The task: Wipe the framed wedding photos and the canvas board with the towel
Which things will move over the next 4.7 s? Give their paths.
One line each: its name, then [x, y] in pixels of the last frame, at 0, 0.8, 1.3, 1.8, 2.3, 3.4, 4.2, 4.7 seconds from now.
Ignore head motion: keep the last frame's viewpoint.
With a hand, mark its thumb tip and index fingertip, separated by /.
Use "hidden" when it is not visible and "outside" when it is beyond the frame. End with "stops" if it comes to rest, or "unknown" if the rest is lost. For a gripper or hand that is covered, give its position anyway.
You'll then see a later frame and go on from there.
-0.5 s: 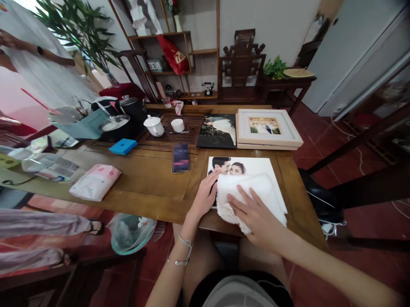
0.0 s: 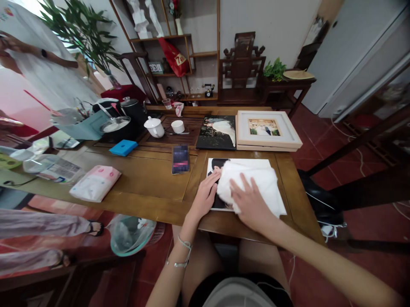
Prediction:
white towel: [251, 187] [256, 177] [253, 173] [246, 177] [257, 169] [259, 181] [250, 172] [259, 166]
right hand: [239, 208]/[229, 190] [249, 194]/[235, 179] [248, 187]/[234, 174] [246, 195]/[228, 186] [249, 184]/[237, 173] [254, 196]/[240, 181] [239, 182]/[225, 169] [252, 177]/[241, 165]

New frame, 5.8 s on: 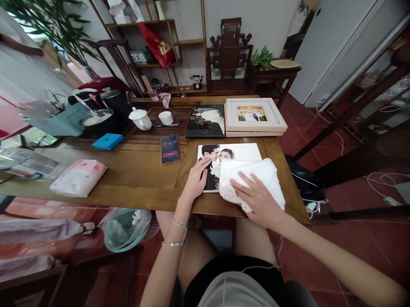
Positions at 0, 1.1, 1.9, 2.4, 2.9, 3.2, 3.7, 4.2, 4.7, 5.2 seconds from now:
white towel: [252, 182] [241, 151] [259, 157] [217, 149] [258, 156] [249, 185] [251, 158] [249, 160] [243, 179] [240, 156]
right hand: [251, 204]/[230, 189] [230, 161]/[221, 149] [254, 170]/[244, 161] [211, 161]/[201, 152] [247, 169]/[237, 156] [247, 205]/[227, 189] [245, 173]/[235, 158] [251, 177]/[235, 163] [245, 201]/[225, 180] [231, 170]/[224, 154]

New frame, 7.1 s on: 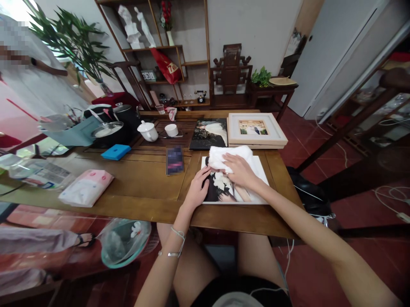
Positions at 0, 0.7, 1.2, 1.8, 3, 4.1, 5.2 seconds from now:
white towel: [231, 160] [234, 193] [258, 159] [258, 177] [241, 183] [261, 173] [255, 170]
left hand: [208, 179]/[214, 171] [207, 180]/[214, 172] [205, 179]/[213, 170] [206, 178]/[214, 170] [207, 179]/[214, 170] [206, 179]/[214, 170] [204, 178]/[204, 166]
right hand: [228, 172]/[221, 163] [229, 213]/[216, 192] [254, 170]/[245, 161] [261, 192]/[246, 183] [243, 206]/[224, 188] [268, 191]/[249, 182] [251, 185]/[240, 175]

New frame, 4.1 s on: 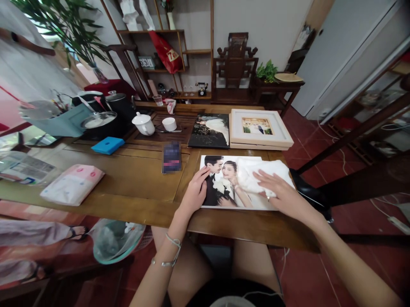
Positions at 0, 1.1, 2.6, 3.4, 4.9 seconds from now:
white towel: [265, 177] [258, 174] [333, 146] hidden [268, 198]
white wedding portrait board with yellow stand: [234, 182] [234, 182] [275, 156] [230, 181] [233, 178]
left hand: [205, 181]/[214, 171] [203, 179]/[204, 167] [221, 182]/[218, 174] [199, 168]/[201, 170] [215, 171]/[207, 170]
right hand: [271, 197]/[250, 186] [253, 189]/[241, 178] [301, 168]/[323, 163] unknown

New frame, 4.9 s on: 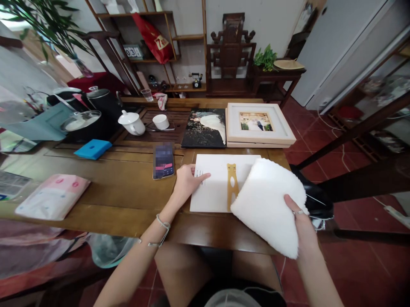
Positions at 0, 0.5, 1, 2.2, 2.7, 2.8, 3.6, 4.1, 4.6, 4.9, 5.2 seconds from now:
white towel: [269, 203] [268, 204] [304, 180] [256, 164] [258, 180] [257, 166] [260, 165] [266, 197] [247, 175] [249, 178] [244, 159]
left hand: [211, 175]/[202, 175] [210, 175]/[203, 176] [208, 183]/[212, 170] stops
right hand: [281, 195]/[276, 192] [280, 195]/[276, 191] [286, 197]/[291, 188] [253, 180]/[242, 168] [258, 196]/[242, 174] [249, 180]/[240, 163] [253, 180]/[239, 166] [268, 218]/[240, 197] [245, 198]/[232, 172] [255, 198]/[239, 175] [246, 176]/[233, 160]

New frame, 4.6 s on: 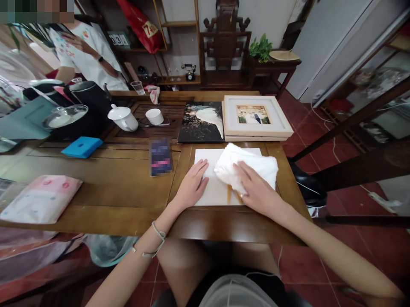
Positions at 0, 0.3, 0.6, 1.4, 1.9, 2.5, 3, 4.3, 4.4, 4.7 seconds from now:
white towel: [246, 169] [249, 172] [243, 153] [241, 157] [235, 166] [238, 205] [222, 151] [232, 163] [230, 170] [232, 167]
right hand: [244, 191]/[231, 167] [255, 191]/[238, 169] [245, 170]/[231, 154] [244, 177]/[231, 157] [243, 182]/[228, 162] [258, 225]/[232, 197] [225, 166]/[210, 155] [221, 182]/[210, 168] [221, 193]/[209, 177] [231, 185]/[214, 173]

